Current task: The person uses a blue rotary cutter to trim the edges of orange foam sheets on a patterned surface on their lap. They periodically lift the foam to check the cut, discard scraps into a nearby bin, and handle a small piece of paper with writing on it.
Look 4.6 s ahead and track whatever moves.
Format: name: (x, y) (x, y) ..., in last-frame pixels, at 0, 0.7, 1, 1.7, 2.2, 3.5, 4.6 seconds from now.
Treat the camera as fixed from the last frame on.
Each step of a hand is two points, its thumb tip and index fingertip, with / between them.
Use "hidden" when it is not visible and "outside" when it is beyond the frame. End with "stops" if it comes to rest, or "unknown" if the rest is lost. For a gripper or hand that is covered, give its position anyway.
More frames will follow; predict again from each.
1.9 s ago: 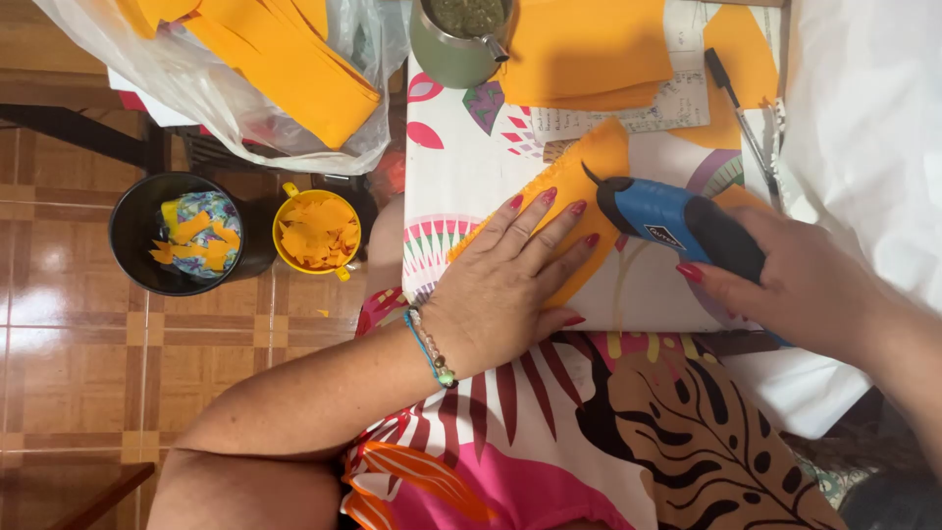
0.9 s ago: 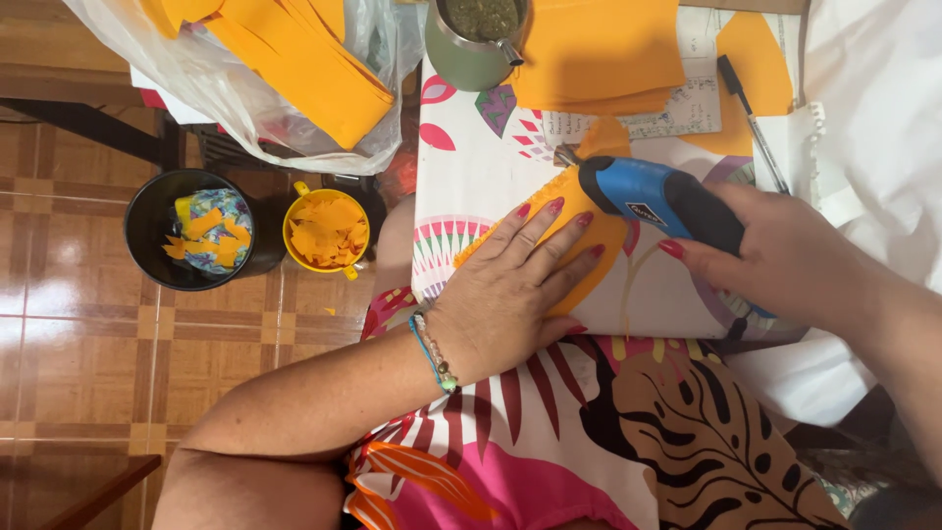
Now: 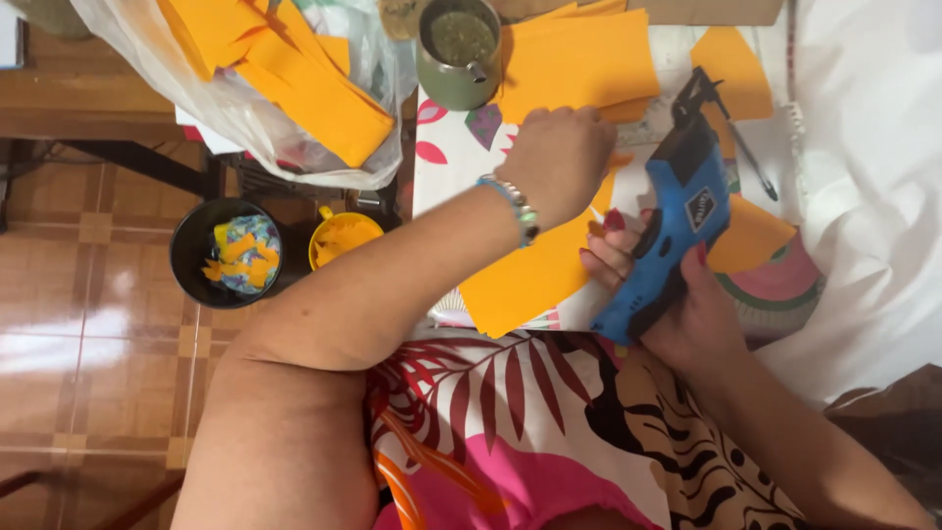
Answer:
blue electric cutter: (680, 213) (687, 321) (704, 304) (782, 224) (743, 286) (702, 261) (690, 262)
stack of orange foam sheets: (530, 277) (530, 277) (530, 277) (523, 239) stops
small orange foam scrap: (617, 159) (352, 290) hidden hidden hidden hidden hidden
left hand: (602, 167)/(597, 154) (341, 296)/(342, 303) (347, 274)/(340, 284) (566, 340)/(575, 273) (568, 366)/(582, 284) (547, 366)/(576, 296) (544, 367)/(569, 298)
right hand: (700, 246)/(643, 212) (698, 255)/(673, 260) unknown

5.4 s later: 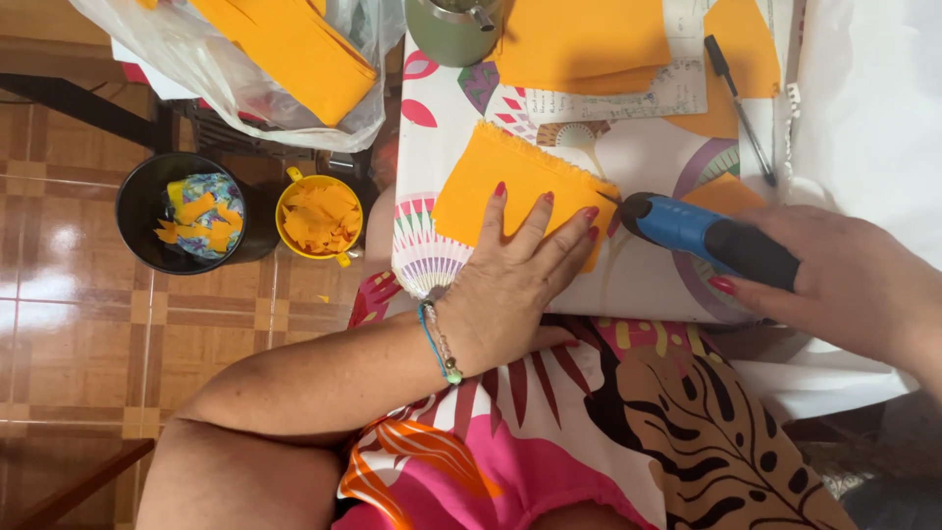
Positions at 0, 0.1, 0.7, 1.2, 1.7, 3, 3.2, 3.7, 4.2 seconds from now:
left hand: (572, 333)/(596, 235) (573, 341)/(597, 234) (568, 346)/(600, 240) (566, 348)/(600, 244) (564, 348)/(598, 243) (585, 211)/(596, 167) (580, 203)/(598, 186) (579, 234)/(597, 208) (594, 262)/(601, 214)
right hand: (740, 287)/(735, 233) (738, 289)/(736, 228) (735, 288)/(744, 232) (738, 290)/(743, 228) (743, 295)/(742, 231) (733, 303)/(733, 271) (741, 299)/(737, 274) (733, 283)/(745, 256) (730, 292)/(734, 256)

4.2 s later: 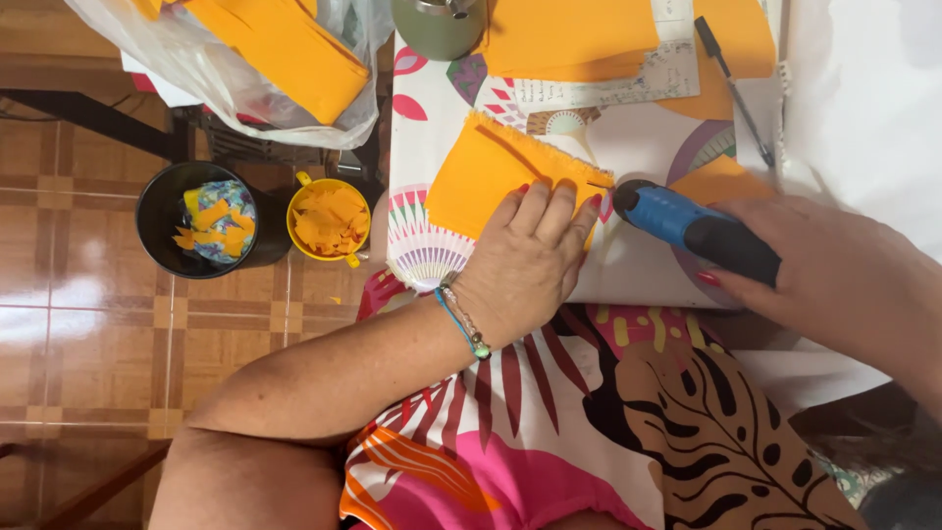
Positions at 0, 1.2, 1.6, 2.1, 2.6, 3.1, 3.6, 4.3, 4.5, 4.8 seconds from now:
blue electric cutter: (692, 230) (681, 229) (678, 231) (669, 226) (663, 219) (654, 216) (644, 211) (626, 203) (619, 197) (603, 191)
stack of orange foam sheets: (512, 183) (509, 180) (508, 180) (508, 180) (506, 178) (505, 180) (502, 182) (499, 187) stops
right hand: (721, 275)/(726, 239) (698, 273)/(711, 238) (693, 272)/(710, 240) (688, 267)/(682, 214) (691, 266)/(695, 223) (680, 262)/(674, 207) (671, 261)/(667, 205) (660, 253)/(656, 194) (650, 248)/(644, 190) (630, 235)/(627, 189)

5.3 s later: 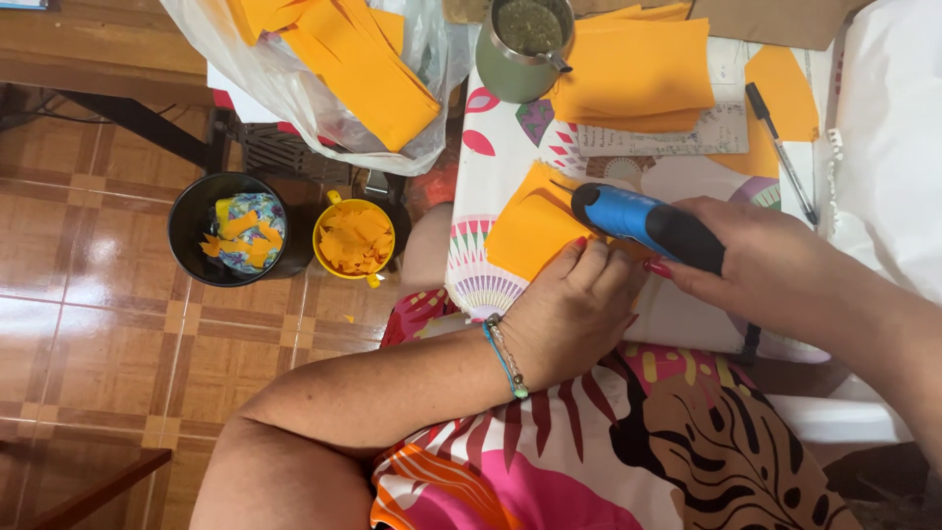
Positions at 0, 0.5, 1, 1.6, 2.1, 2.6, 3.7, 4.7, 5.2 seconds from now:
blue electric cutter: (646, 225) (633, 214) (616, 203) (733, 226) (747, 204) (768, 225) stops
stack of orange foam sheets: (549, 231) (549, 234) (546, 233) (571, 234) (584, 247) (594, 256) (594, 245) (591, 253) (597, 260)
frayed orange foam strip: hidden hidden hidden (606, 191) (606, 191) (625, 199) (326, 224) hidden hidden
left hand: (636, 310)/(639, 259) (638, 313)/(643, 257) (640, 310)/(643, 255) (606, 280)/(635, 241) (615, 271)/(629, 244) (600, 190)/(602, 166) (341, 234)/(321, 244) (599, 283)/(611, 263) (602, 232)/(601, 212)
right hand: (671, 268)/(665, 229) (659, 258)/(651, 216) (640, 249)/(632, 201) (745, 290)/(754, 211) (723, 252)/(777, 189) (631, 292)/(629, 270) (655, 295)/(653, 273) (676, 251)/(661, 219) (648, 251)/(667, 236)

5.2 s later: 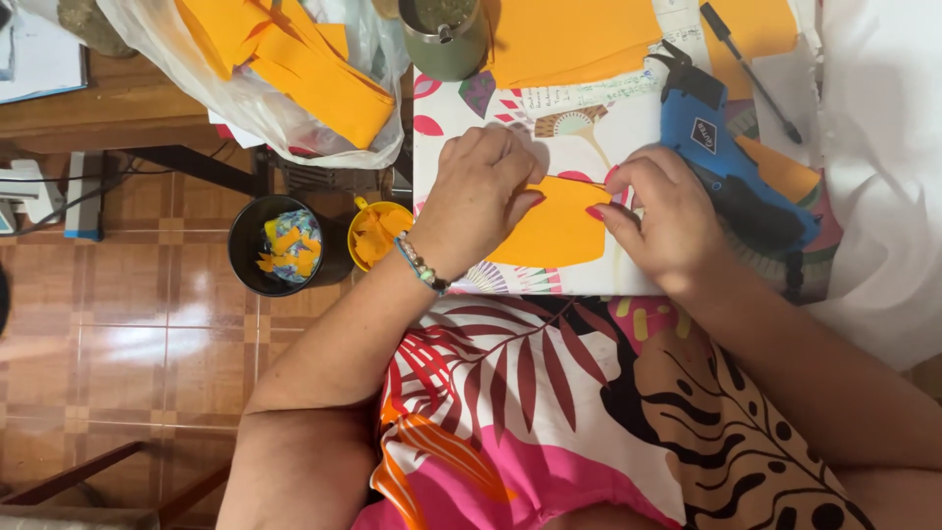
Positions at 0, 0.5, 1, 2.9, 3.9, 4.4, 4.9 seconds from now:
blue electric cutter: (718, 155) (718, 155) (718, 155) (700, 132) (751, 183) (773, 292) (741, 254)
stack of orange foam sheets: (545, 221) (545, 222) (541, 223) (539, 197) (550, 186) (553, 178) (545, 186)
single orange foam piece: hidden hidden hidden (599, 84) (587, 67) stops
left hand: (540, 193)/(535, 174) (539, 196)/(534, 171) (540, 193)/(526, 180) (576, 49)/(562, 55) (543, 265)/(562, 224) (574, 241)/(571, 213) (584, 310)/(590, 235)
right hand: (598, 205)/(612, 187) (598, 208)/(606, 203) (609, 211)/(611, 208) (686, 205)/(695, 166) (765, 243)/(785, 168) (818, 356)/(816, 282) (774, 308)/(773, 223)

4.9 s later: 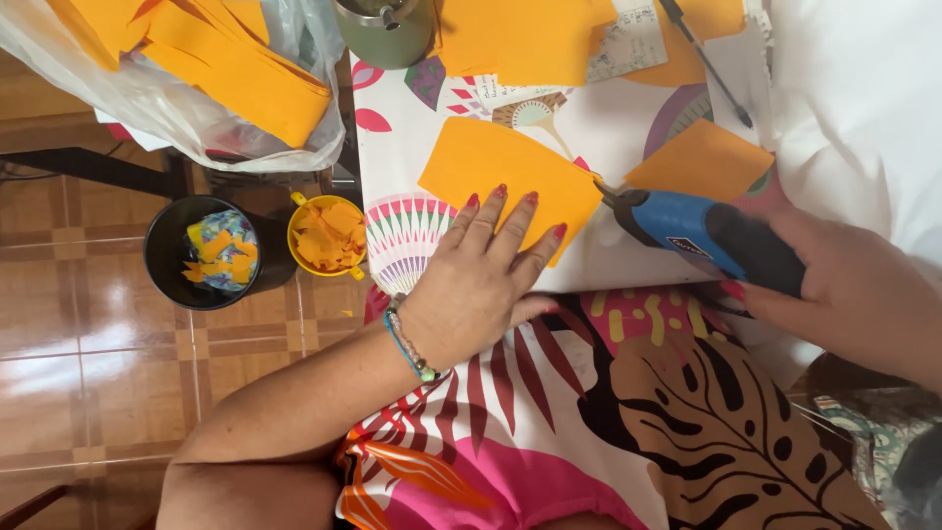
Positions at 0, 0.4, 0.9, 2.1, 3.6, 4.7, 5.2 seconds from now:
blue electric cutter: (704, 238) (702, 231) (697, 229) (688, 222) (671, 212) (619, 182) (600, 165)
stack of orange foam sheets: (509, 181) (511, 179) (507, 177) (496, 174) stops
left hand: (557, 308)/(560, 231) (547, 324)/(565, 233) (544, 329)/(563, 235) (555, 324)/(572, 228) (547, 300)/(576, 228) (546, 292)/(577, 231) (548, 292)/(580, 234)
right hand: (741, 293)/(734, 208) (738, 287)/(732, 213) (739, 284)/(733, 214) (726, 277)/(720, 203) (711, 269)/(704, 192) (657, 239)/(642, 161) (642, 225)/(628, 137)

